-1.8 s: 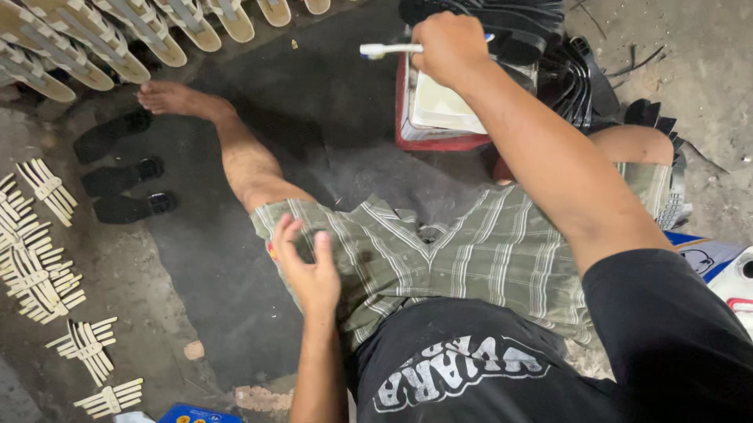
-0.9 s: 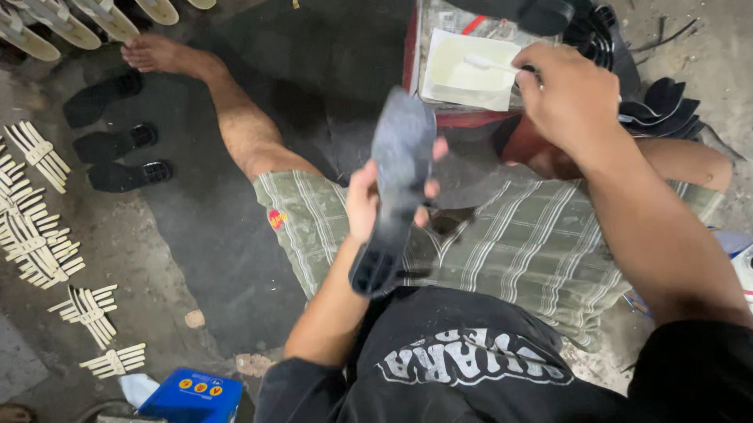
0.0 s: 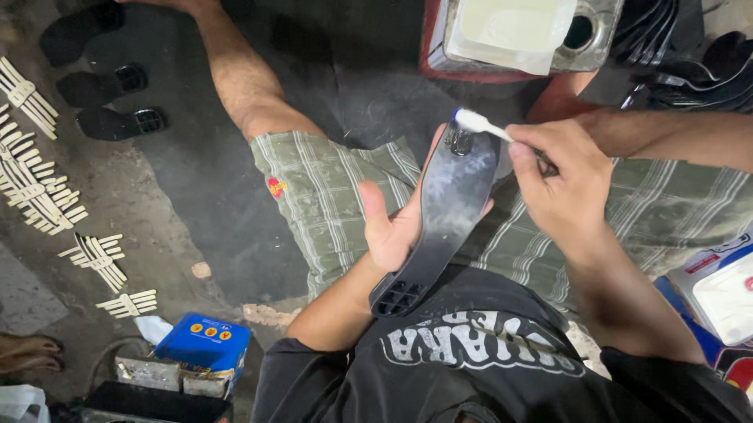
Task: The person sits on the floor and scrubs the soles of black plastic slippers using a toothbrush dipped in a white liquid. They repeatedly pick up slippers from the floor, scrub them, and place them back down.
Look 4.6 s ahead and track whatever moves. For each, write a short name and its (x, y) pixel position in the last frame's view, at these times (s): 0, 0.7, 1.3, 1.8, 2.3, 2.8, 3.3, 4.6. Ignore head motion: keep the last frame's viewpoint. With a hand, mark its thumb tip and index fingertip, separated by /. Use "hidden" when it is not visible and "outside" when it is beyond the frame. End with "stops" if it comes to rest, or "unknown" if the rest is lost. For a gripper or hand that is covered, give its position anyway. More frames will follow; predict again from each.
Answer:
white and blue toothbrush: (506, 136) (489, 184) (498, 190) (488, 223) (571, 19) (486, 159) (496, 150) (565, 203)
black slipper sole: (440, 221) (427, 216) (409, 214) (408, 196) (429, 198) (436, 175) (462, 189) (418, 105)
left hand: (347, 183)/(450, 135) (325, 184)/(450, 157) (301, 187)/(428, 164) (315, 170)/(413, 142) (355, 169)/(436, 154) (328, 169)/(437, 131) (343, 187)/(459, 144) (391, 184)/(426, 108)
right hand: (515, 147)/(515, 138) (496, 184)/(506, 192) (508, 184)/(502, 174) (498, 213)/(493, 208) (583, 34)/(579, 23) (496, 172)/(494, 159) (510, 163)/(509, 155) (487, 221)/(486, 193)

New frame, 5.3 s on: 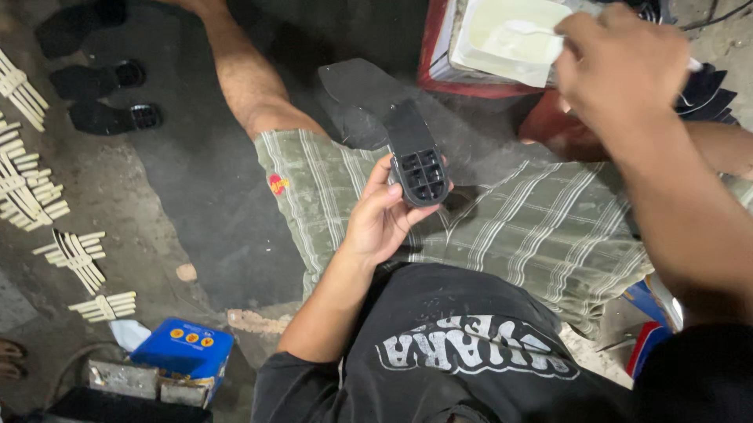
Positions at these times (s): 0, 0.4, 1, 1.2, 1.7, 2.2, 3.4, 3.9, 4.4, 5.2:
white and blue toothbrush: (571, 39) (511, 188) (523, 179) (516, 183) (504, 242) (487, 167) (499, 140) (558, 71) outside (568, 99)
black slipper sole: (394, 120) (405, 110) (360, 130) (330, 183) (379, 259) (386, 255) (38, 243) (206, 125) stops
black slipper sole: hidden hidden hidden hidden hidden hidden hidden hidden outside (424, 107)
left hand: (400, 186)/(412, 151) (411, 196)/(421, 152) (415, 223)/(402, 145) (430, 233)/(415, 160) (447, 229)/(417, 196) (439, 219)/(404, 166) (165, 200)/(195, 185) (276, 191)/(301, 189) (295, 198)/(275, 171) (489, 96)/(390, 33)
right hand: (578, 61)/(575, 50) (521, 186)/(519, 172) (527, 185)/(534, 176) (521, 189)/(527, 180) (504, 238)/(507, 229) (497, 172)/(500, 169) (506, 150)/(509, 147) (542, 88)/(553, 74) outside (541, 121)/(547, 101)

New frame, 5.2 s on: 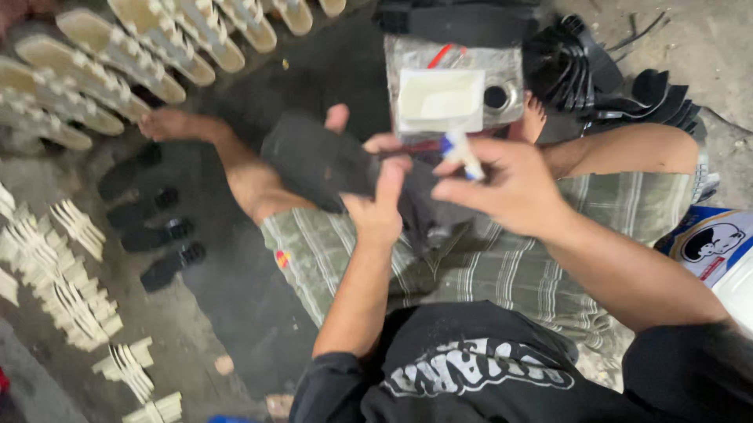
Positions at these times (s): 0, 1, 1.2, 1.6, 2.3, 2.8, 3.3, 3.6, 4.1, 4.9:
white and blue toothbrush: (467, 159) (467, 198) (466, 183) (474, 165) (463, 224) (466, 215) (512, 83) (534, 132) (453, 241) (467, 271)
black slipper sole: (353, 179) (413, 242) (421, 247) (421, 252) (399, 244) (394, 235) (417, 254) (405, 229) (416, 216) (417, 204)
left hand: (397, 166)/(319, 131) (326, 220)/(413, 177) (337, 225)/(423, 179) (328, 233)/(423, 188) (301, 231)/(410, 196) (300, 222)/(396, 193) (371, 224)/(422, 215) (339, 217)/(409, 196) (323, 223)/(412, 187) (324, 238)/(410, 181)
right hand: (449, 178)/(454, 161) (482, 195)/(477, 181) (472, 196)/(472, 192) (491, 179)/(487, 165) (478, 220)/(476, 219) (478, 223)/(471, 219) (512, 99)/(508, 94) (543, 142)/(545, 134) (459, 230)/(461, 228) (479, 264)/(473, 256)

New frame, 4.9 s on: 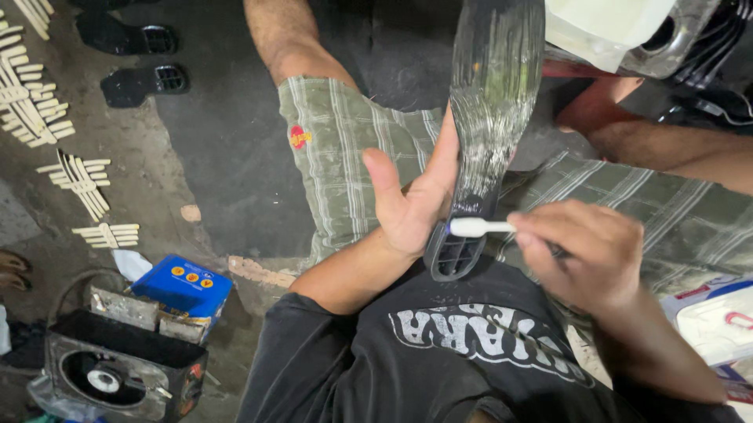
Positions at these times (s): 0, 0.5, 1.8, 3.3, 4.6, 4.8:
white and blue toothbrush: (511, 227) (521, 182) outside (540, 186) (571, 79) (535, 81)
black slipper sole: (485, 135) (473, 132) (461, 100) (370, 211) outside outside
left hand: (356, 159)/(474, 100) (327, 142)/(466, 92) (446, 162)/(462, 132) (470, 196)/(434, 133) (138, 191)/(113, 159) (215, 179)/(220, 177)
right hand: (527, 222)/(524, 212) (533, 185)/(532, 173) (621, 24)/(621, 13) (550, 180)/(557, 171) (573, 99)/(574, 92) (544, 104)/(547, 95)

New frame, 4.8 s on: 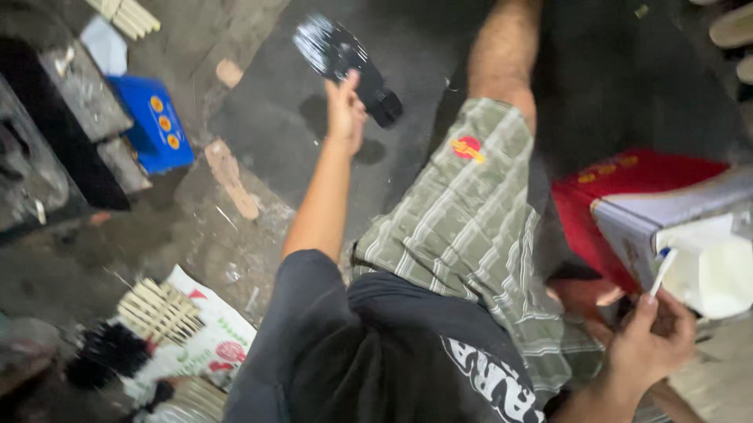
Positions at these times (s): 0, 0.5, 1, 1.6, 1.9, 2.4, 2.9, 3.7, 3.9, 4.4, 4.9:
white and blue toothbrush: (657, 286) (626, 275) outside outside outside outside outside (665, 391) outside outside outside
black slipper sole: (349, 71) outside outside stops
black slipper sole: hidden hidden hidden outside outside (625, 344) (580, 316) (669, 377) (656, 376) (635, 353) (632, 349)
left hand: (355, 72)/(350, 71) (281, 20)/(311, 29) (450, 107)/(451, 107) (506, 222)/(487, 154) (691, 297)/outside (663, 338)/(672, 341) (609, 278)/(633, 294) (703, 295)/(728, 329) (677, 281)/(718, 334) (619, 252)/(689, 341) (606, 241)/(691, 339)
right hand: (647, 305)/(651, 300) (616, 295)/(623, 290) (736, 307)/(746, 311) outside outside outside outside (678, 395)/(698, 395) (747, 395)/outside outside outside

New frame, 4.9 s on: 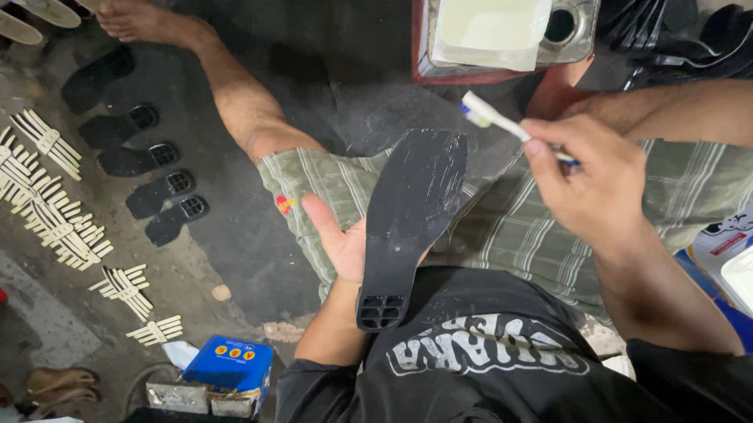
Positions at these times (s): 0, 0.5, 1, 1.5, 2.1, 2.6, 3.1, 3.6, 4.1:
white and blue toothbrush: (520, 132) (508, 151) (538, 35) (481, 153) (470, 216) (471, 238) (484, 233) (501, 149) (573, 36)
black slipper sole: (407, 229) (406, 211) (419, 203) (435, 178) (433, 166) (428, 165) (399, 143) (396, 137) (385, 144)
left hand: (301, 205)/(416, 182) (333, 184)/(413, 163) (330, 185)/(412, 153) (317, 181)/(418, 126) (315, 186)/(413, 113) (308, 176)/(411, 114) (281, 169)/(373, 98) (410, 216)/(413, 151) (385, 203)/(396, 164)
right hand: (530, 145)/(531, 134) (523, 150)/(524, 142) (545, 56)/(551, 46) (487, 172)/(490, 160) (483, 216)/(482, 209) (488, 226)/(488, 221) (481, 249)/(481, 215) (499, 171)/(509, 147) (593, 64)/(593, 55)

